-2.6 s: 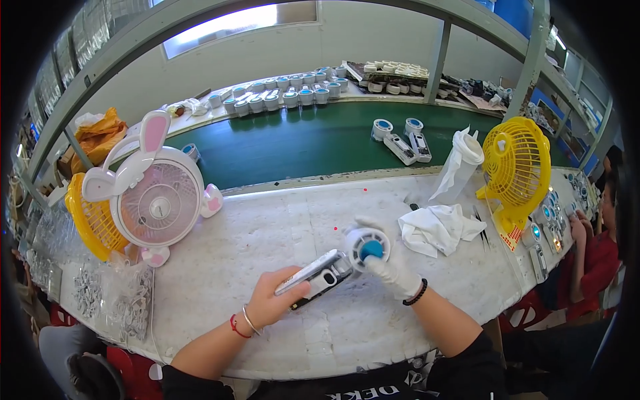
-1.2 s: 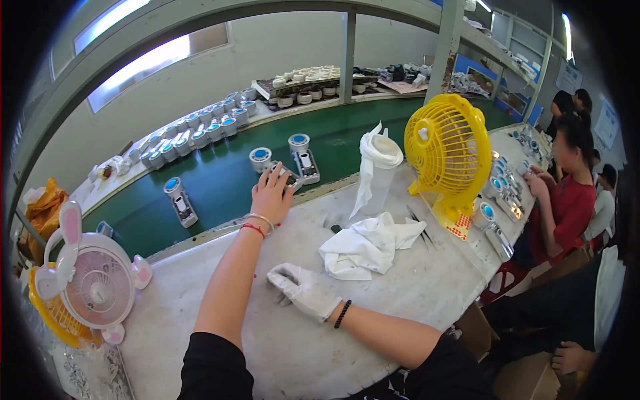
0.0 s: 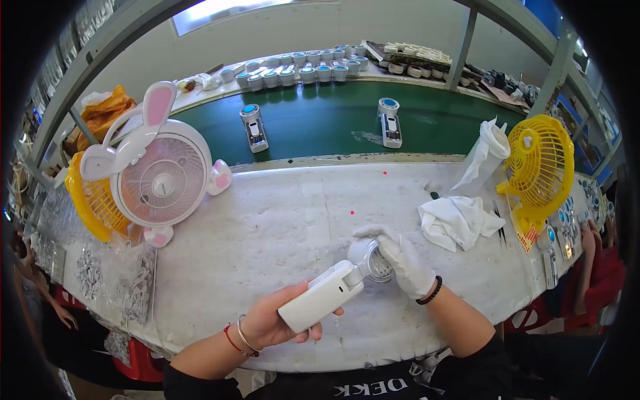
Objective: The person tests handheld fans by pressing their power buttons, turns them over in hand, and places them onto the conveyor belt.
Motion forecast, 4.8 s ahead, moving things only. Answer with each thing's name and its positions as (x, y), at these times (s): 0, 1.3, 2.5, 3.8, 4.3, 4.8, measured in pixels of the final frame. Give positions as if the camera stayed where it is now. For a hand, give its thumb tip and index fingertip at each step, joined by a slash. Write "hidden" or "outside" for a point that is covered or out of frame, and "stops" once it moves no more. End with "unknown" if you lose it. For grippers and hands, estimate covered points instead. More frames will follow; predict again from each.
white handheld fan with blue center: (337, 285) (338, 263) (216, 128) stops
white handheld fan with blue center: (390, 123) (390, 123) (324, 125) (320, 273) (321, 267) (315, 285)
left hand: (303, 280)/(335, 282) (287, 268)/(312, 290) (331, 141)/(312, 135) (292, 293)/(285, 256) (293, 296)/(286, 259) (317, 312)/(312, 272)
right hand: (373, 241)/(357, 234) (362, 252)/(354, 234) (358, 231)/(352, 232) (355, 287)/(350, 243) (353, 292)/(357, 231) (326, 293)/(331, 257)

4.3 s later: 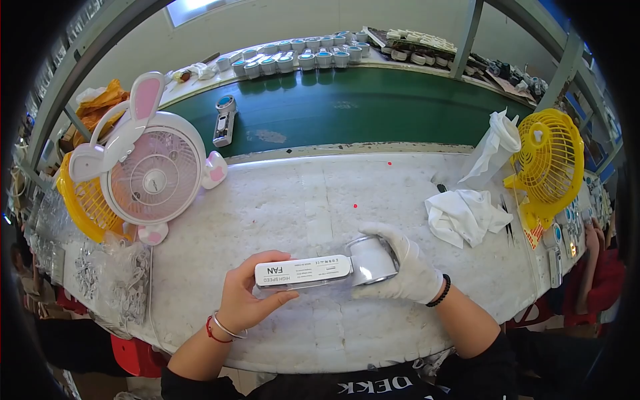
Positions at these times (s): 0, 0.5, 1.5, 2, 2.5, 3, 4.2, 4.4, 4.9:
white handheld fan with blue center: (324, 269) (317, 289) (325, 303) (316, 308) (332, 275) (328, 266) (320, 264) stops
left hand: (294, 296)/(286, 257) (320, 313)/(314, 271) (329, 325)/(303, 255) (328, 324)/(311, 258) (274, 267)/(300, 259) (270, 261)/(306, 276) (293, 269)/(318, 277) (292, 262)/(317, 266) (291, 268)/(315, 275)
right hand: (357, 293)/(363, 228) (329, 295)/(334, 257) (342, 286)/(348, 276) (324, 291)/(340, 277) (355, 266)/(345, 234) (361, 240)/(354, 224) (323, 309)/(304, 286) (313, 331)/(290, 311) (316, 322)/(298, 299)

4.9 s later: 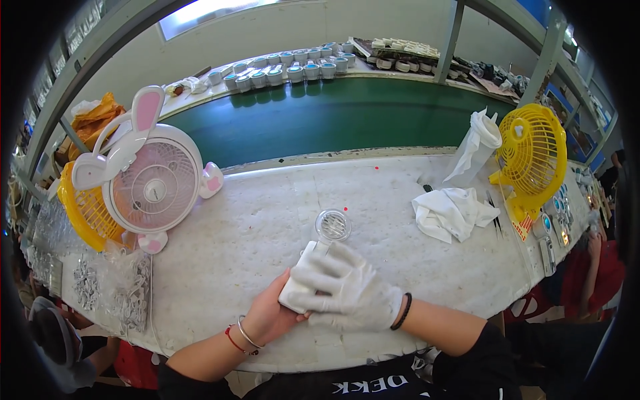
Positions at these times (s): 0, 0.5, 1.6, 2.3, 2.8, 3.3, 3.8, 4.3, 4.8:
clear plastic bottle with white cloth on top: (474, 149) (474, 149) (474, 149) (472, 151) (471, 149) (450, 140) (463, 143) (477, 152) (477, 152)
right hand: (314, 317)/(295, 295) (317, 320)/(295, 304) (452, 194)/(467, 164) (467, 134)/(494, 108) (468, 135)/(492, 105) (495, 135)/(491, 129) (466, 132)/(490, 99) (435, 182)/(454, 146) (330, 332)/(302, 308)

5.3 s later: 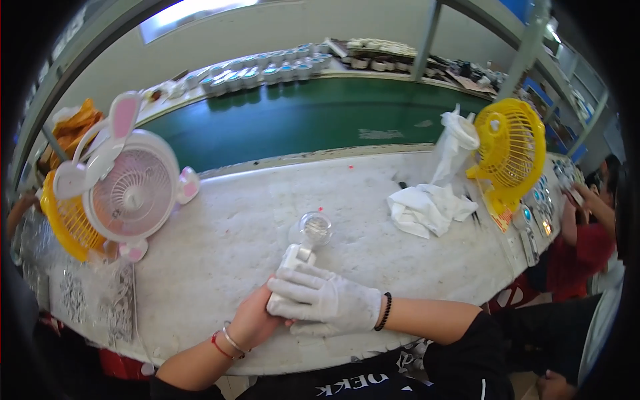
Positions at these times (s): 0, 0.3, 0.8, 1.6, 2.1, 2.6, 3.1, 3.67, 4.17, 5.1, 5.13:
white handheld fan with blue center: (298, 260) (306, 260) (296, 266) (260, 121) (177, 142) stops
left hand: (269, 275)/(294, 282) (268, 279)/(293, 284) (261, 273)/(290, 278) (259, 140)/(245, 135) (259, 179)/(255, 152) (261, 275)/(267, 261) (259, 281)/(265, 269) (260, 283)/(265, 274) (257, 280)/(263, 271) (252, 277)/(258, 270) (252, 278)/(258, 270)
right hand: (299, 328)/(276, 304) (301, 331)/(277, 310) (319, 320)/(301, 294) (343, 237)/(316, 257) (336, 237)/(313, 258) (336, 250)/(319, 264) (337, 261)/(320, 266) (353, 226)/(328, 251) (350, 227)/(327, 251) (338, 229)/(320, 250) (335, 227)/(318, 248)

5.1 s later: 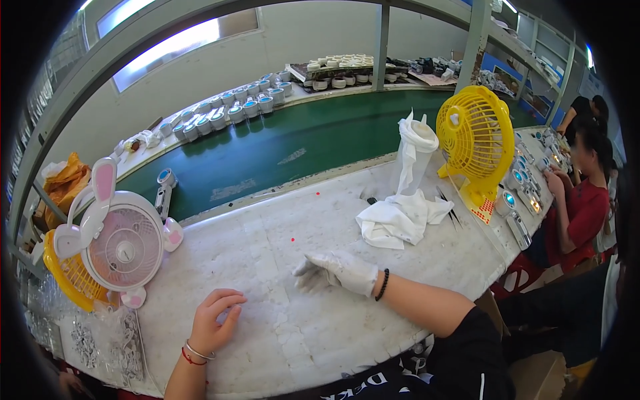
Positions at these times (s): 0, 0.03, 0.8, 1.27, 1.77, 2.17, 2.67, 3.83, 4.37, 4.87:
left hand: (238, 309)/(243, 302) (238, 309)/(242, 302) (380, 370)/(403, 368) (407, 361)/(431, 366) (403, 362)/(419, 353) (383, 364)/(404, 357) (343, 376)/(361, 367) (288, 370)/(298, 356) unknown
right hand: (308, 254)/(297, 276) (305, 253)/(295, 274) (307, 253)/(297, 269) (306, 254)/(298, 272) (308, 255)/(298, 275) (308, 257)/(297, 277) (313, 259)/(302, 279) (313, 258)/(300, 277) (312, 271)/(301, 283) (318, 259)/(306, 275)

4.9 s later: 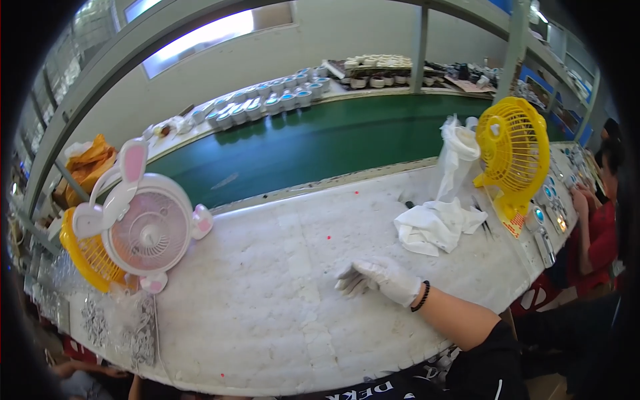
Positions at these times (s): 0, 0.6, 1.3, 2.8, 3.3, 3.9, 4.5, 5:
white handheld fan with blue center: hidden hidden (433, 123) (433, 123) (433, 123) (433, 123) (376, 133) (299, 292)
right hand: (356, 261)/(340, 276) (354, 257)/(339, 274) (352, 267)/(339, 281) (352, 273)/(339, 284) (352, 276)/(338, 286) (374, 151)/(378, 134) (387, 146)/(391, 137) (324, 287)/(307, 267)

